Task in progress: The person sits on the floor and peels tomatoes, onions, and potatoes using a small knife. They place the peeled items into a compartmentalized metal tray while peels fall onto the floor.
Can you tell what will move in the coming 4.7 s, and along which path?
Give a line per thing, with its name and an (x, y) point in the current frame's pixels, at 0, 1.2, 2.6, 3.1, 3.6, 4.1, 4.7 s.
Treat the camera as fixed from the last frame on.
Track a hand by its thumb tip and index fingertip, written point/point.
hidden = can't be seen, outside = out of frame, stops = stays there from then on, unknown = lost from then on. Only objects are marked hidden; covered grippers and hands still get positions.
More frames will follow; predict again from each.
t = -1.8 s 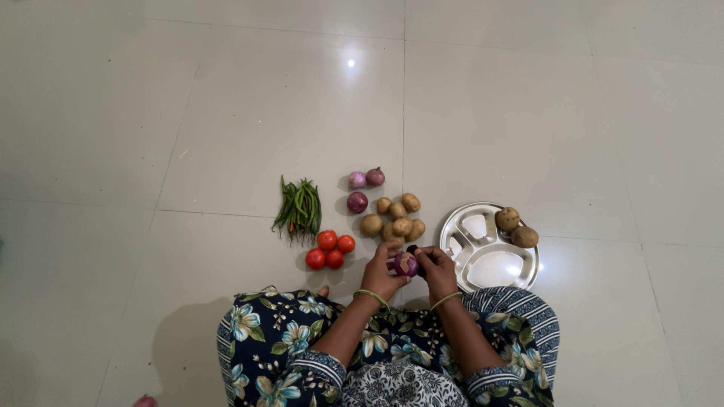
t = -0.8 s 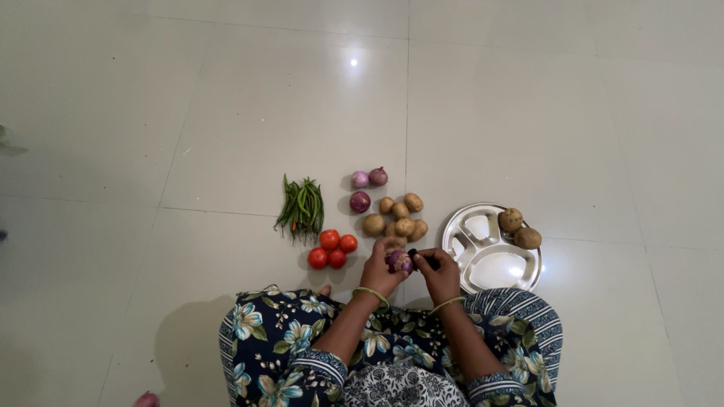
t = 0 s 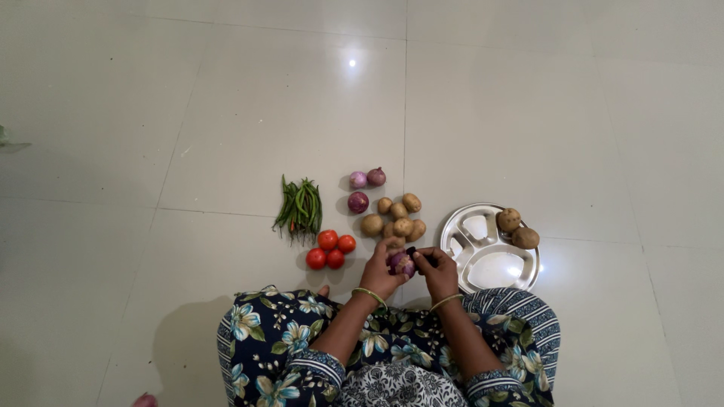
left hand: (409, 277)/(395, 239) (405, 266)/(397, 246) (404, 256)/(402, 252) (401, 255)/(400, 254) (409, 262)/(402, 253) (397, 251)/(395, 252) (405, 262)/(392, 244)

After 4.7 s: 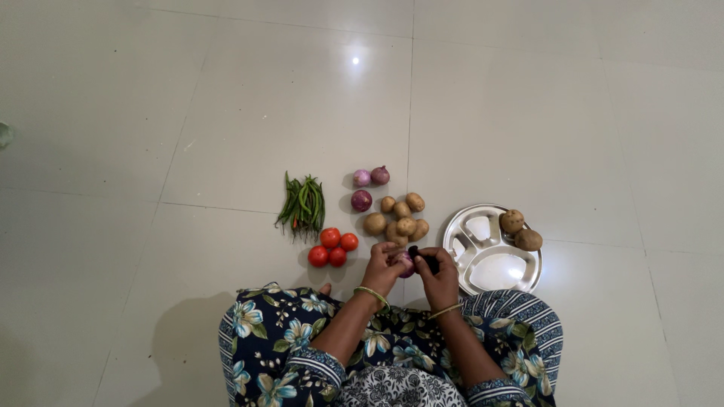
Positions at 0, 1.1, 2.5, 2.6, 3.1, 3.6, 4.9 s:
purple onion: (404, 265) (402, 265) (394, 256) (391, 256) (404, 259) (398, 257) (398, 252)
left hand: (406, 261)/(392, 243) (406, 255)/(397, 250) (391, 244)/(387, 245) (396, 249)/(389, 245) (404, 252)/(398, 247) (400, 251)/(399, 244) (405, 258)/(396, 241)

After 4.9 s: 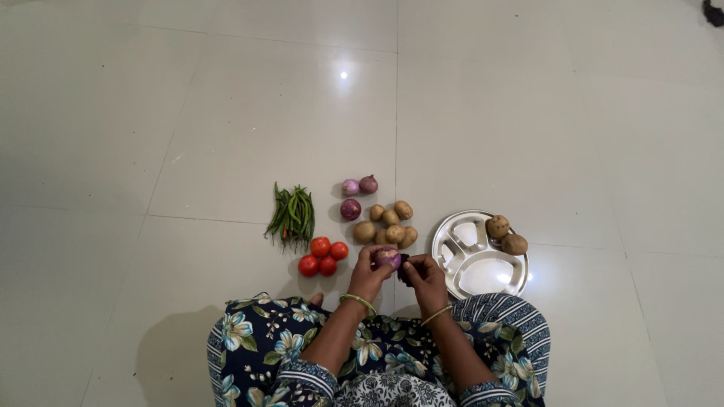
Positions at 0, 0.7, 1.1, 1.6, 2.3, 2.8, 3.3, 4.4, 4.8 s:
purple onion: (388, 259) (390, 254) (357, 217) (324, 199) (331, 204) (335, 202) hidden (327, 195) (327, 195)
small black cloth: (405, 270) (401, 278) (398, 279) (398, 284) (394, 288) (403, 280) hidden (454, 222) (432, 230)
brown potato: (498, 227) (498, 227) (498, 227) (498, 227) (498, 227) (498, 227) (498, 227) (443, 223) (395, 245)
left hand: (395, 265)/(386, 248) (398, 262)/(387, 245) (370, 223)/(351, 209) (335, 208)/(317, 192) (334, 211)/(329, 192) (330, 216)/(328, 192) (353, 189)/(341, 167) (383, 250)/(381, 239) (394, 257)/(389, 249)
right hand: (407, 265)/(407, 264) (402, 267)/(401, 269) (401, 272)/(400, 273) (401, 275)/(400, 277) (397, 280)/(396, 282) (407, 273)/(399, 264) (493, 227)/(497, 222) (440, 233)/(440, 218) (401, 250)/(391, 243)

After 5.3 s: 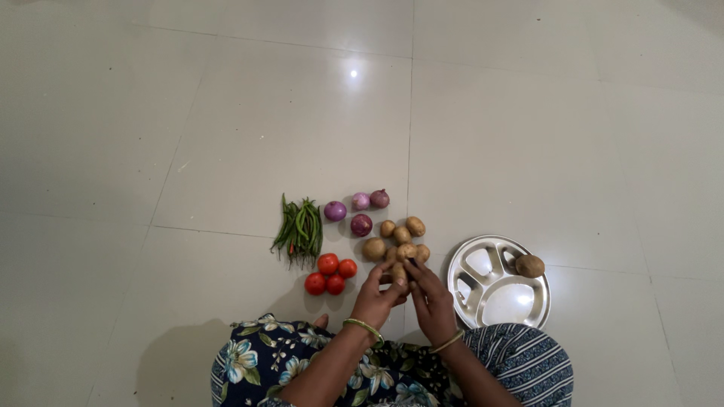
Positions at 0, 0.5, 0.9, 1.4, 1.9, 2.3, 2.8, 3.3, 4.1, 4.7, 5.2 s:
left hand: (403, 278)/(397, 261) (405, 281)/(405, 262) (393, 271)/(383, 254) (401, 278)/(393, 260) (410, 286)/(401, 269) (393, 272)/(382, 256) (409, 288)/(404, 266) (400, 280)/(390, 260) (395, 275)/(385, 256) (393, 278)/(386, 255) (402, 291)/(402, 266)
right hand: (413, 284)/(408, 261) (424, 276)/(413, 260) (411, 286)/(408, 262) (419, 275)/(407, 263) (407, 285)/(405, 262) (407, 286)/(407, 260) (418, 281)/(410, 259) (401, 296)/(405, 263) (398, 298)/(404, 264) (408, 288)/(411, 259) (409, 286)/(409, 258)

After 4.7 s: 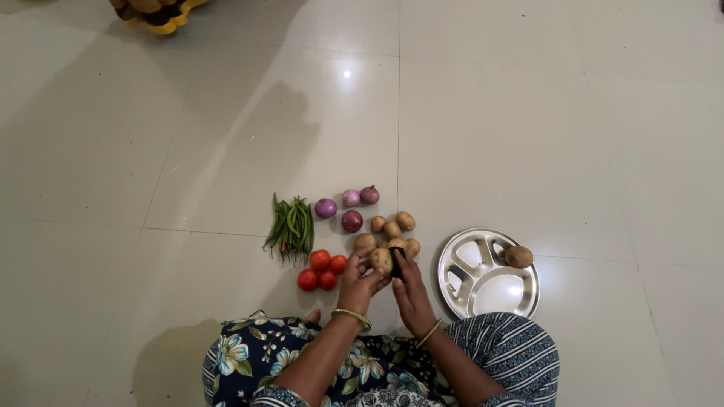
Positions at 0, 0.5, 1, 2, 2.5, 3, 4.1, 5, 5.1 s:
brown potato: (381, 261) (389, 273) (373, 261) (378, 262) (378, 259) (392, 272) (380, 261) (379, 262) (372, 259)
left hand: (380, 270)/(373, 248) (389, 282)/(390, 259) (376, 263)/(367, 251) (381, 269)/(379, 252) (374, 260)/(371, 249) (390, 274)/(391, 263) (375, 264)/(373, 251) (372, 264)/(371, 249) (369, 262)/(366, 247)

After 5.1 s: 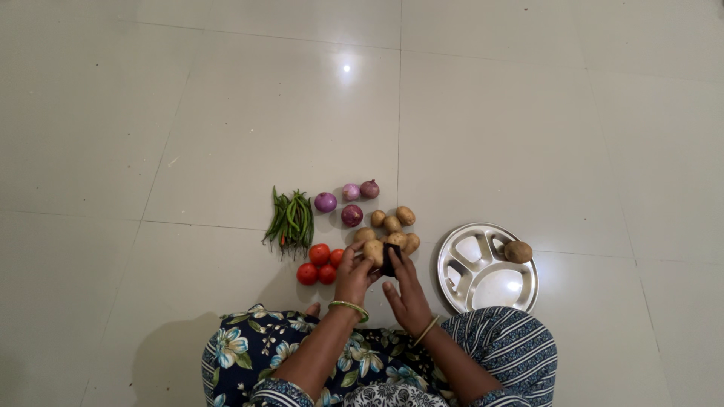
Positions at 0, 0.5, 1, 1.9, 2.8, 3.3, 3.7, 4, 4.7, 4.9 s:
brown potato: (373, 253) (388, 265) (372, 253) (378, 253) (382, 256) (385, 257) (379, 258) (390, 262) stops
left hand: (370, 256)/(367, 241) (386, 270)/(387, 251) (372, 258)/(366, 241) (386, 259)/(373, 241) (386, 264)/(380, 245) (380, 261)/(377, 243) (381, 265)/(380, 247) (383, 267)/(386, 247) stops
right hand: (385, 281)/(392, 248) (396, 271)/(397, 243) (384, 283)/(391, 249) (393, 277)/(395, 248) (388, 280)/(394, 248) (396, 272)/(397, 245) (386, 282)/(391, 250) (398, 269)/(399, 243) (391, 275)/(396, 245) (400, 267)/(400, 245)

